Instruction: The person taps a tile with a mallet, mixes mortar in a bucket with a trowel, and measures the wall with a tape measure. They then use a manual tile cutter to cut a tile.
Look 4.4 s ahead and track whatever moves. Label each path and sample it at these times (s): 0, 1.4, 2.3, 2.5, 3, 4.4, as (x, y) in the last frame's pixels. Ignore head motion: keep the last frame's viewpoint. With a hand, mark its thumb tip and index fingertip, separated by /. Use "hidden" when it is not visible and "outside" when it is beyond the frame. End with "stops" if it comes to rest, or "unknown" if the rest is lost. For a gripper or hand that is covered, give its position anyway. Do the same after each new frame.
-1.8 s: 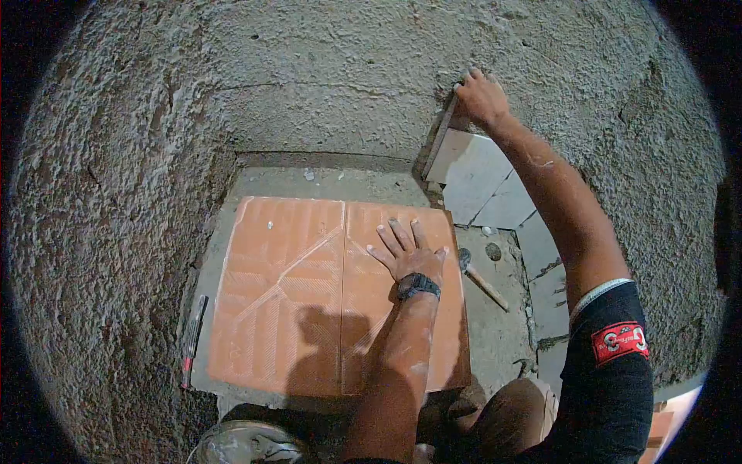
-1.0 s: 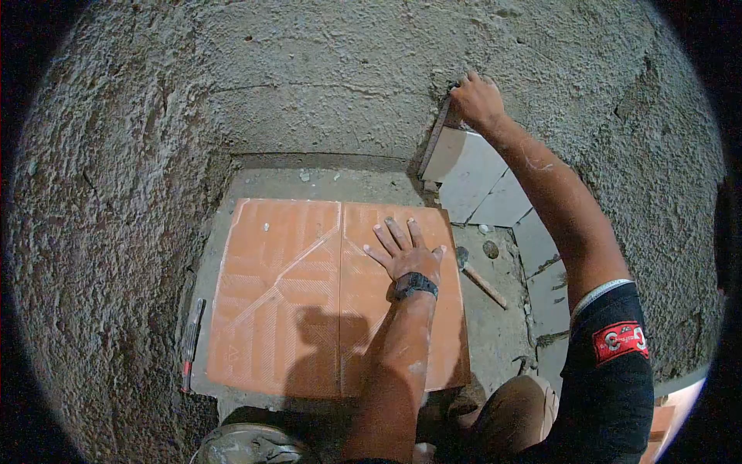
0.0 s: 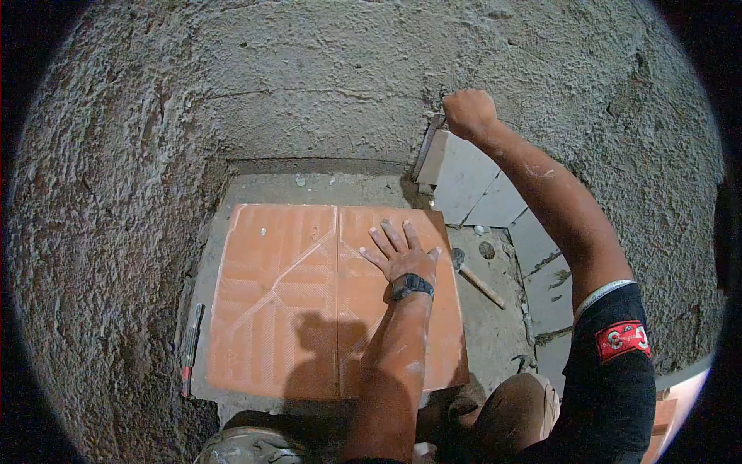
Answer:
tape measure: (443, 109) (502, 291) outside outside (618, 423) (462, 396)
right hand: (458, 116)/(457, 115) (497, 264)/(489, 270) (556, 453)/outside outside (607, 397)/(590, 398) (462, 364)/(450, 374)

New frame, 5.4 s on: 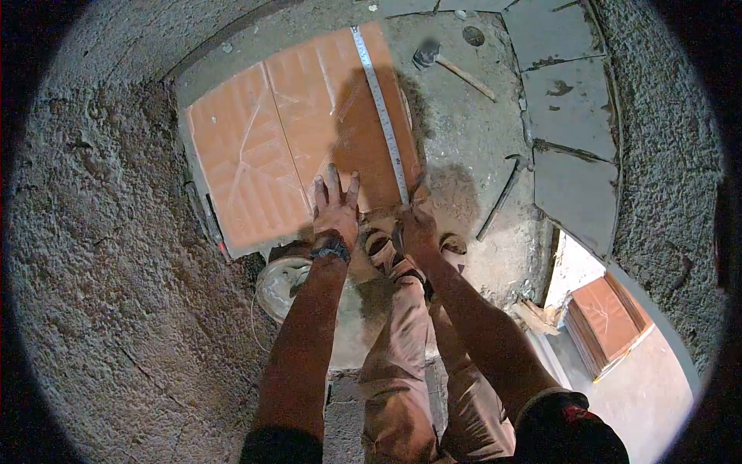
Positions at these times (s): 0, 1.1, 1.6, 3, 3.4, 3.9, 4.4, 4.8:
tape measure: (399, 230) (399, 237) (399, 237) (477, 405) (495, 430) (543, 411) (612, 356) (651, 310)
left hand: (356, 218)/(354, 174) (349, 217)/(354, 178) (355, 209)/(355, 177) (482, 361)/(475, 357) (550, 360)/(543, 359) (574, 382)/(571, 368) (615, 340)/(599, 337) (655, 299)/(648, 299)
right hand: (400, 211)/(399, 219) (400, 217)/(395, 221) (402, 216)/(397, 224) (500, 406)/(487, 411) (503, 427)/(497, 427) (553, 403)/(549, 400) (628, 350)/(621, 338) (665, 312)/(653, 310)

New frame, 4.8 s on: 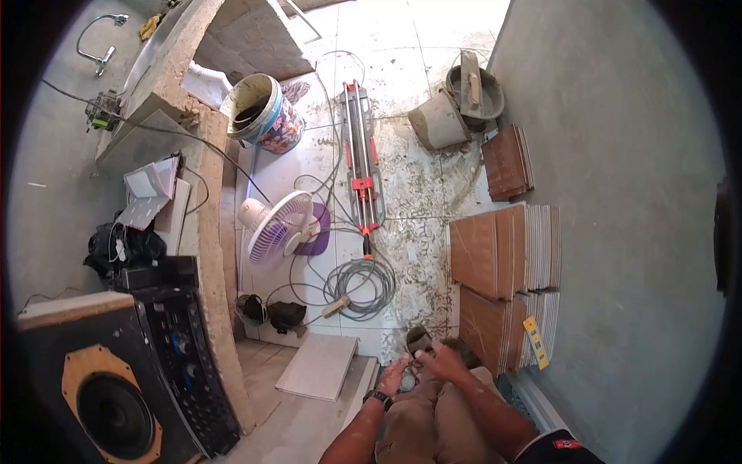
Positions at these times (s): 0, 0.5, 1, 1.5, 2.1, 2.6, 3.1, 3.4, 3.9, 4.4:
tape measure: (408, 378) (360, 293) (352, 218) (358, 219) (357, 224) (358, 226) (359, 224) (362, 227) (370, 222) (383, 218)
red and grey manual tile cutter: (361, 160) (361, 160) (364, 156) (383, 165) (386, 163) (408, 171) (395, 178) stops
left hand: (405, 361)/(412, 358) (372, 292)/(364, 295) (359, 218)/(353, 216) (366, 223)/(358, 216) (364, 227)/(357, 220) (365, 231)/(358, 223) (366, 230)/(360, 220) (368, 232)/(361, 222) (375, 226)/(369, 216) (389, 221)/(382, 212)
right hand: (418, 357)/(428, 351) (360, 214)/(379, 203) (365, 192)/(376, 166) (394, 205)/(405, 178) (382, 171)/(395, 159) (402, 176)/(419, 158) (395, 192)/(408, 168) (391, 196)/(401, 173) (425, 286)/(434, 279) (431, 240)/(439, 237)

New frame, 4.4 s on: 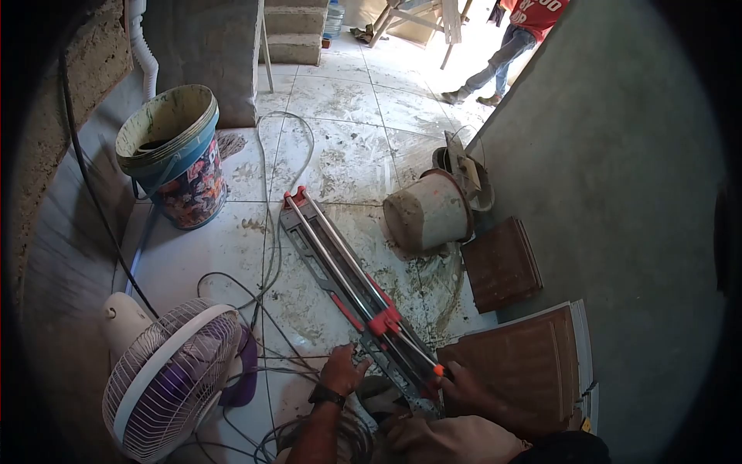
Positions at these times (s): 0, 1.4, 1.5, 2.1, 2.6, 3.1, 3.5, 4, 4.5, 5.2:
tape measure: (357, 354) (352, 338) (354, 337) hidden hidden (351, 322) (339, 281) (338, 251) (342, 249) (344, 248)
red and grey manual tile cutter: (359, 296) (346, 298) (346, 299) (347, 300) (348, 307) (347, 300) (348, 291) (359, 284) (372, 279) (394, 258)
left hand: (371, 359)/(352, 345) (364, 357)/(356, 334) (363, 352)/(356, 329) (360, 353)/(357, 339) (355, 355)/(350, 333) (355, 323)/(343, 318) (347, 281)/(337, 276) (342, 255)/(335, 250) (343, 251)/(336, 248) (348, 250)/(343, 248)
right hand: (439, 377)/(445, 371) (353, 276)/(353, 265) (346, 267)/(346, 257) (336, 253)/(343, 250) (343, 270)/(350, 262) (393, 309)/(386, 322) (384, 311)/(380, 321) (390, 308)/(382, 322) (384, 316)/(386, 322) (396, 322)/(395, 315)

